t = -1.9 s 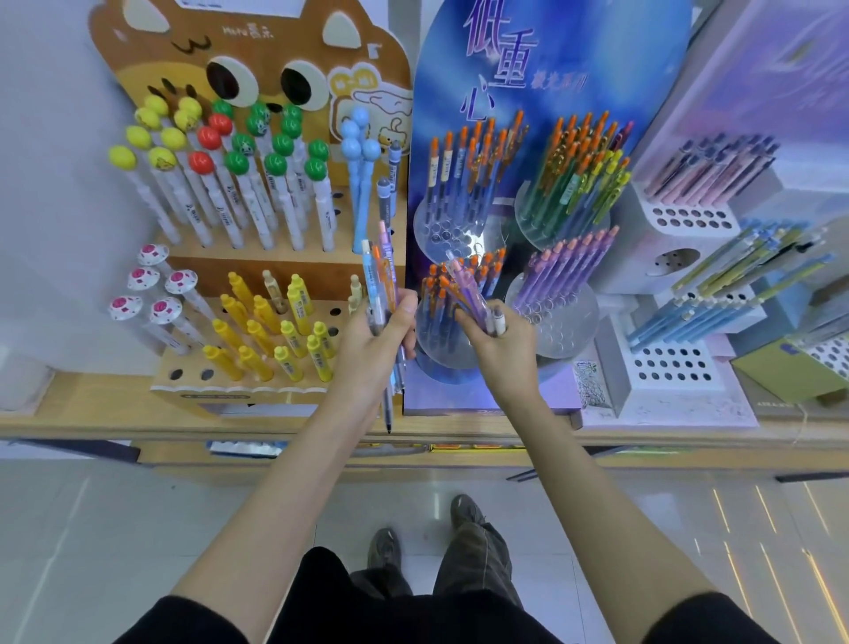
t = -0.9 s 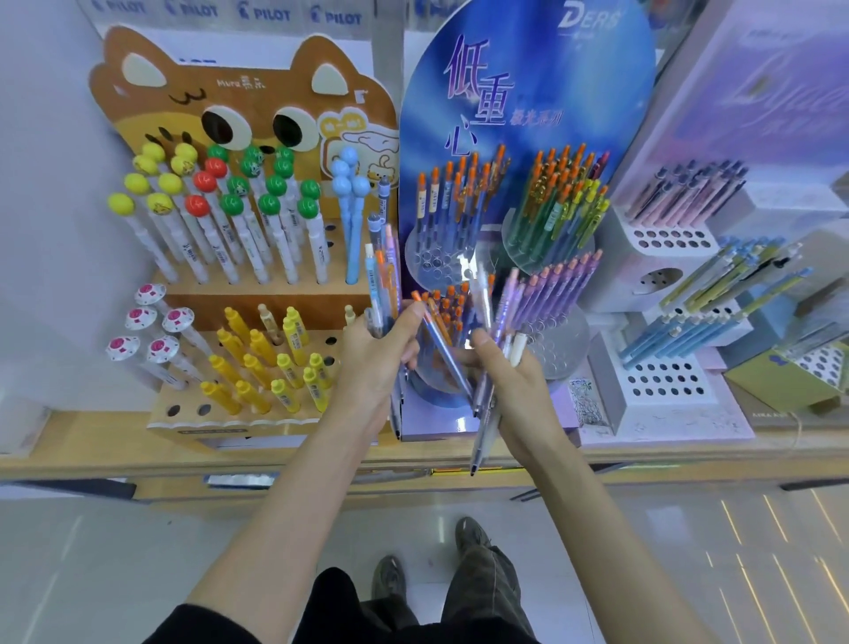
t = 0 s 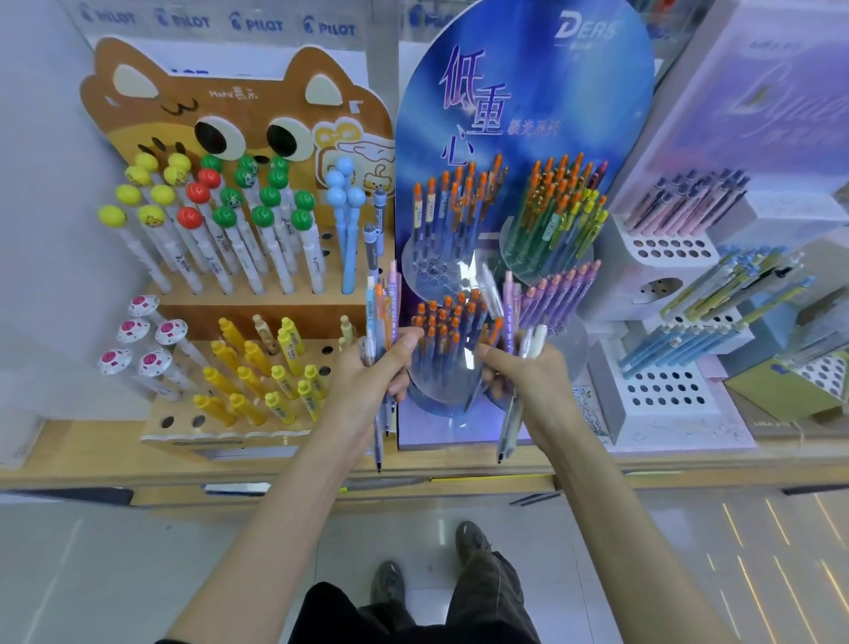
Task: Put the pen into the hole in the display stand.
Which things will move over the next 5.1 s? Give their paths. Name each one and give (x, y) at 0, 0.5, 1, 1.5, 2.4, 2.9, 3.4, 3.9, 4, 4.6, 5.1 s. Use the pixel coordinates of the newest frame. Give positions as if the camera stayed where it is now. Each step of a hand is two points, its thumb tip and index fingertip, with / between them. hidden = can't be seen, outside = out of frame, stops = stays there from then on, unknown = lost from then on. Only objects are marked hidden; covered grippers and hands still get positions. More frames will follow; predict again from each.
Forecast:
blue pen with orange top: (483, 368) (475, 354) (454, 362) (436, 368) (449, 359) hidden hidden hidden hidden hidden hidden
blue pen with orange top: (385, 345) (367, 362) (352, 366) (347, 373) (368, 371) (368, 371) (407, 371) (427, 386) (434, 391) (477, 361) (457, 360)
purple pen: (393, 332) (375, 349) (360, 355) (354, 363) (377, 360) (376, 364) (413, 361) (422, 366) (424, 361) (393, 359) (392, 358)
purple pen: (508, 335) (506, 341) (488, 353) (459, 352) (479, 346) (464, 340) (460, 336) (477, 337) (481, 335) (521, 329) (481, 327)
light blue pen: (373, 345) (355, 362) (341, 364) (335, 374) (355, 373) (356, 371) (394, 370) (405, 368) (407, 369) (368, 365) (367, 366)
clear gel pen: (377, 405) (363, 420) (354, 429) (347, 436) (362, 436) (360, 434) (378, 437) (390, 434) (399, 438) (377, 427) (377, 429)
white gel pen: (524, 385) (518, 378) (503, 387) (485, 377) (491, 388) (487, 368) (478, 379) (505, 388) (512, 386) (543, 355) (506, 352)
left hand: (413, 333)/(418, 334) (395, 342)/(397, 351) (382, 348)/(384, 349) (378, 353)/(375, 357) (398, 358)/(396, 362) (396, 351)/(402, 359) (430, 367)/(427, 363) (440, 360)/(440, 350) (435, 355)/(439, 353) (397, 347)/(400, 346) (395, 347)/(400, 346)
right hand: (478, 349)/(481, 352) (476, 337)/(486, 344) (460, 352)/(467, 353) (441, 364)/(449, 364) (451, 349)/(457, 359) (443, 347)/(451, 346) (421, 332)/(441, 356) (444, 343)/(464, 369) (454, 344)/(466, 368) (503, 342)/(506, 369) (465, 345)/(478, 368)

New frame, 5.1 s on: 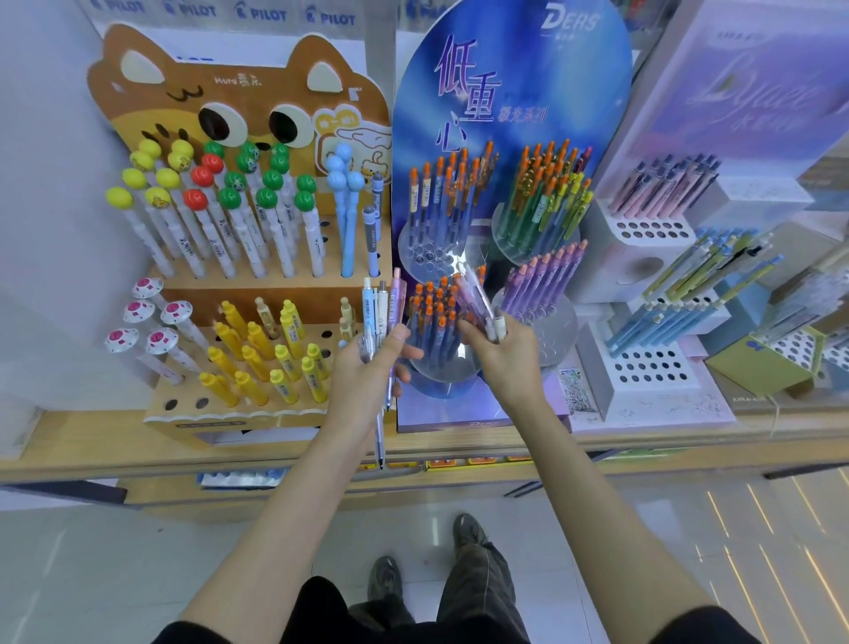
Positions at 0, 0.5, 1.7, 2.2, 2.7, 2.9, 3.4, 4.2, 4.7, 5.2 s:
purple pen: (393, 335) (398, 338) (524, 325) (592, 278) (598, 281) (602, 276) (574, 287) hidden hidden hidden
purple pen: (476, 305) (481, 311) (576, 282) (638, 246) (635, 248) (638, 243) (590, 260) (592, 283) (574, 306) (609, 284)
light blue pen: (369, 343) (377, 338) (493, 321) (481, 315) (497, 310) (496, 309) (500, 305) (536, 269) (516, 269) (517, 292)
clear gel pen: (379, 402) (380, 402) (481, 376) (486, 367) (501, 365) (502, 366) (503, 362) (540, 331) (516, 326) (512, 347)
clear gel pen: hidden hidden hidden hidden hidden hidden hidden (595, 267) (623, 283) (659, 326)
clear gel pen: hidden hidden hidden hidden hidden hidden hidden (621, 337) (647, 349) (668, 291)
white gel pen: (382, 336) (389, 332) (506, 324) (493, 331) (508, 326) (508, 326) (510, 322) (549, 288) (527, 282) (525, 309)
white gel pen: (500, 328) (505, 351) (599, 335) (664, 276) (663, 279) (668, 271) (622, 275) (629, 317) (658, 338) (675, 294)
left hand: (396, 323)/(400, 324) (395, 319)/(413, 331) (522, 310)/(535, 325) (498, 294)/(510, 315) (511, 289)/(527, 307) (512, 288)/(526, 307) (513, 286)/(532, 301) (588, 262)/(569, 271) (558, 262)/(544, 273) (566, 281)/(547, 286)
right hand: (461, 323)/(474, 344) (463, 323)/(469, 325) (552, 293)/(572, 313) (624, 256)/(629, 288) (621, 269)/(653, 290) (622, 261)/(653, 280) (585, 275)/(610, 290) (573, 291)/(601, 318) (604, 296)/(598, 305) (612, 282)/(625, 293)

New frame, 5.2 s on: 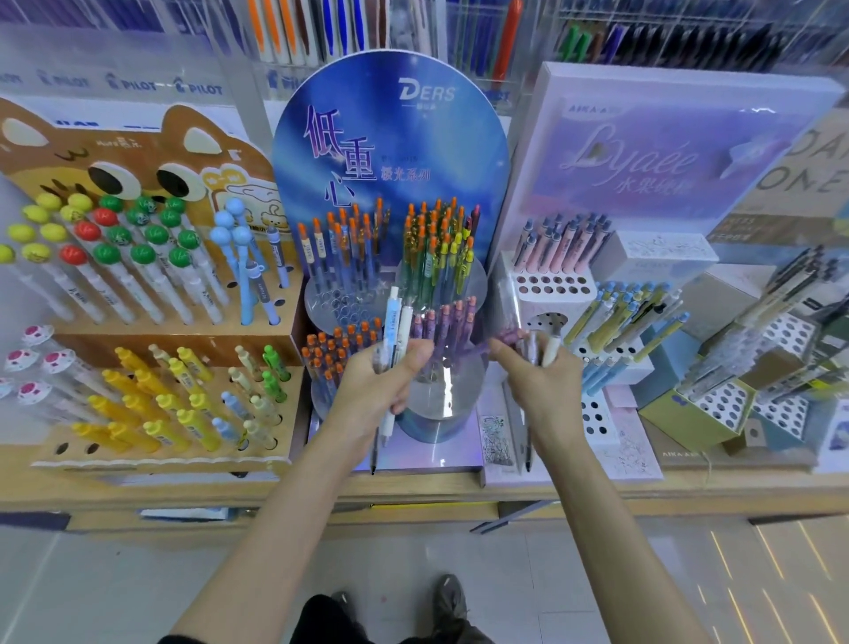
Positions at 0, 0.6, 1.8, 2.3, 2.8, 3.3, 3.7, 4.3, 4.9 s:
purple pen: (486, 345) (456, 344) (442, 346) (441, 353) hidden hidden hidden hidden hidden
light blue pen: (387, 352) (353, 354) (350, 350) (347, 352) (368, 349) (407, 352) (510, 394) (651, 363) (593, 380)
clear gel pen: (377, 409) (344, 407) (346, 401) (334, 407) (351, 405) (386, 404) (466, 436) (549, 476) (499, 481)
clear gel pen: (531, 392) (495, 380) (463, 313) (467, 331) (448, 353) (450, 398) (527, 454) (601, 472) (546, 457)
clear gel pen: (541, 356) (506, 358) (476, 342) (477, 364) (447, 430) (483, 464) (582, 420) (722, 401) (632, 376)
white gel pen: (395, 369) (362, 369) (360, 360) (356, 369) (374, 365) (414, 365) (514, 403) (576, 432) (513, 432)
white gel pen: (548, 359) (514, 350) (487, 342) (486, 364) (469, 394) (507, 435) (596, 406) (745, 384) (642, 375)
left hand: (428, 345)/(428, 343) (373, 333)/(396, 348) (369, 341)/(387, 343) (378, 344)/(382, 351) (409, 353)/(411, 351) (450, 361)/(430, 368) (547, 420)/(525, 419) (609, 442)/(589, 442) (550, 429)/(528, 434)
right hand: (491, 342)/(497, 356) (465, 329)/(470, 347) (448, 329)/(451, 350) (445, 340)/(457, 351) (444, 341)/(438, 354) (483, 378)/(462, 385) (540, 354)/(541, 353) (699, 332)/(702, 338) (600, 361)/(598, 353)

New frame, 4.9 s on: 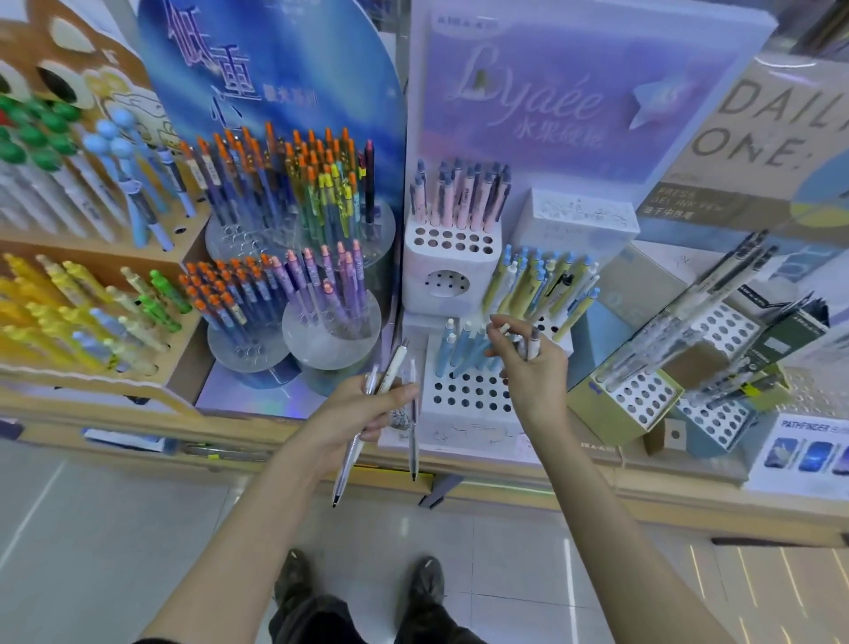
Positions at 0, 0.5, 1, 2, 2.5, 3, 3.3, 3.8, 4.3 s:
light blue pen: (482, 348) (466, 352) (465, 353) hidden hidden hidden hidden hidden hidden
clear gel pen: (356, 436) (353, 426) (360, 423) (490, 405) (542, 382) (591, 387) (597, 403) (592, 408) (626, 407)
clear gel pen: (413, 420) (410, 412) (414, 411) (541, 398) (595, 377) (633, 364) (633, 371) (627, 372) (681, 398)
clear gel pen: (523, 348) (494, 350) (492, 352) (594, 410) (705, 390) (712, 356) (712, 360) (667, 358) hidden
white gel pen: (383, 389) (380, 382) (385, 379) (518, 361) (572, 336) (601, 340) (599, 351) (592, 356) (642, 360)
white gel pen: (533, 348) (503, 354) (501, 356) (631, 425) (749, 403) (751, 365) (755, 369) (695, 358) (750, 372)
left hand: (419, 391)/(403, 394) (415, 380)/(403, 384) (422, 375)/(408, 383) (556, 360)/(539, 367) (604, 339)/(590, 343) (627, 331)/(620, 336) (619, 340)/(617, 349) (622, 342)/(611, 347) (676, 361)/(669, 365)
right hand: (493, 328)/(491, 320) (473, 347)/(469, 336) (469, 344)/(472, 333) (624, 377)/(613, 371) (734, 365)/(728, 356) (728, 350)/(721, 348) (728, 353)/(730, 353) (678, 353)/(684, 367) (705, 335)/(688, 338)

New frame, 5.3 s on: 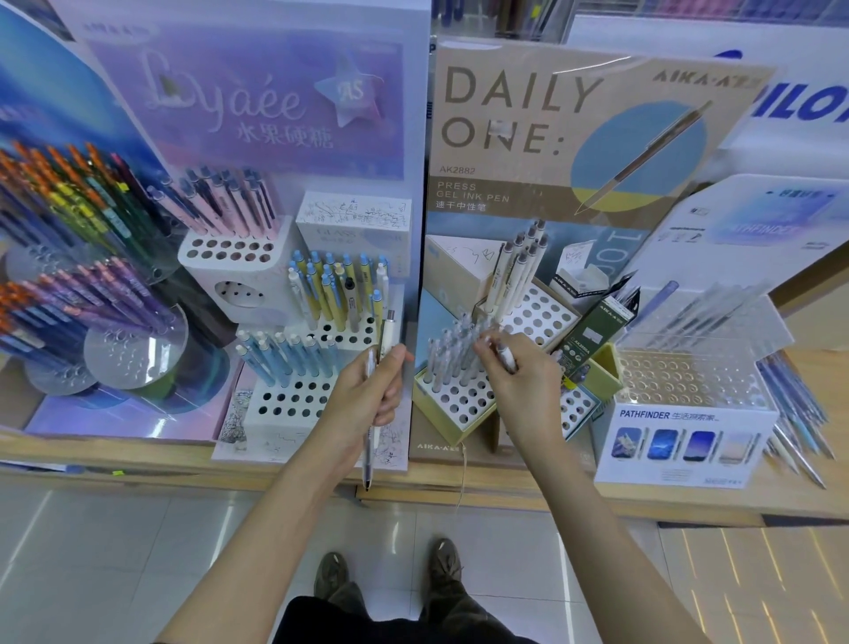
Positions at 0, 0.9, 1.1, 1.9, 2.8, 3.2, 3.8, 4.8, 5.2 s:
clear gel pen: (369, 417) (379, 409) (394, 409) (477, 368) (462, 364) (450, 371) (460, 367) hidden hidden
white gel pen: (382, 369) (391, 367) (404, 359) (403, 370) (382, 387) (389, 390) (396, 380) (533, 264) (525, 267)
white gel pen: (505, 357) (495, 373) (463, 360) (520, 353) (485, 383) (470, 373) (489, 373) (575, 244) (555, 257)
left hand: (402, 345)/(410, 361) (373, 318)/(414, 351) (411, 323)/(426, 352) (417, 350)/(423, 341) (391, 365)/(401, 363) (395, 371)/(395, 362) (399, 364)/(399, 357) (527, 251)/(531, 245) (522, 251)/(529, 243)
right hand: (479, 343)/(481, 344) (460, 359)/(463, 346) (415, 358)/(418, 357) (483, 342)/(493, 349) (480, 385)/(475, 347) (459, 371)/(456, 352) (467, 362)/(475, 349) (581, 219)/(583, 234) (546, 237)/(561, 253)

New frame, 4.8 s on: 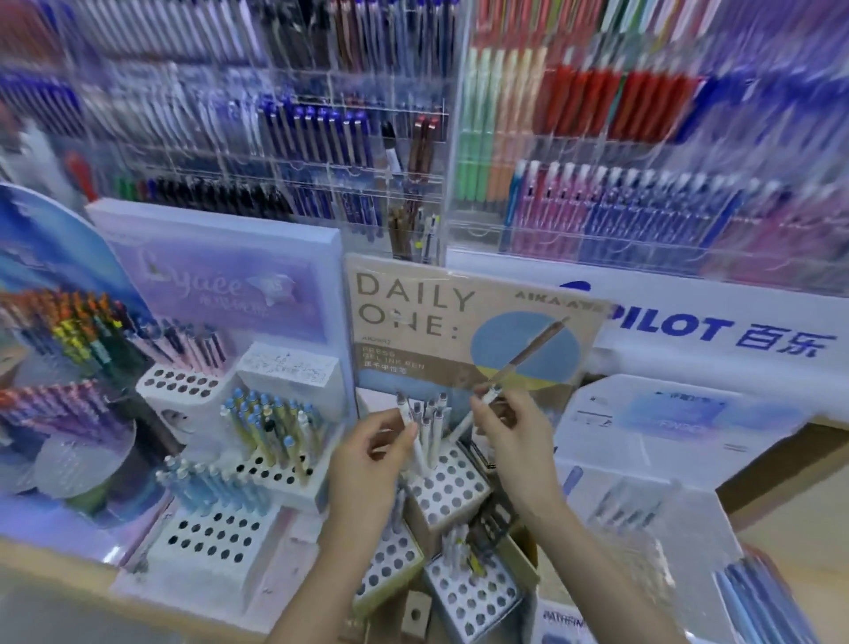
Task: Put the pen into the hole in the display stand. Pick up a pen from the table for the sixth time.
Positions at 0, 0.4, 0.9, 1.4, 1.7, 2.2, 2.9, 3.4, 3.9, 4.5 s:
white gel pen: (414, 436) (404, 438) (405, 450) (442, 466) (476, 440) (475, 423) (459, 432) (456, 431) hidden hidden
white gel pen: (470, 418) (456, 426) (445, 433) hidden hidden hidden hidden hidden hidden hidden
left hand: (413, 421)/(411, 418) (407, 421)/(406, 417) (405, 434)/(398, 426) (445, 442)/(434, 448) (467, 439)/(458, 424) (446, 415)/(443, 398) (446, 414)/(442, 406) (447, 412)/(443, 402) (570, 521)/(579, 508) outside/(751, 610)
right hand: (473, 396)/(480, 409) (448, 406)/(464, 423) (441, 423)/(445, 419) (455, 413)/(451, 401) (485, 404)/(481, 393) (489, 394)/(483, 385) (457, 405)/(456, 397) (455, 408)/(455, 400) (631, 500)/(626, 483) outside

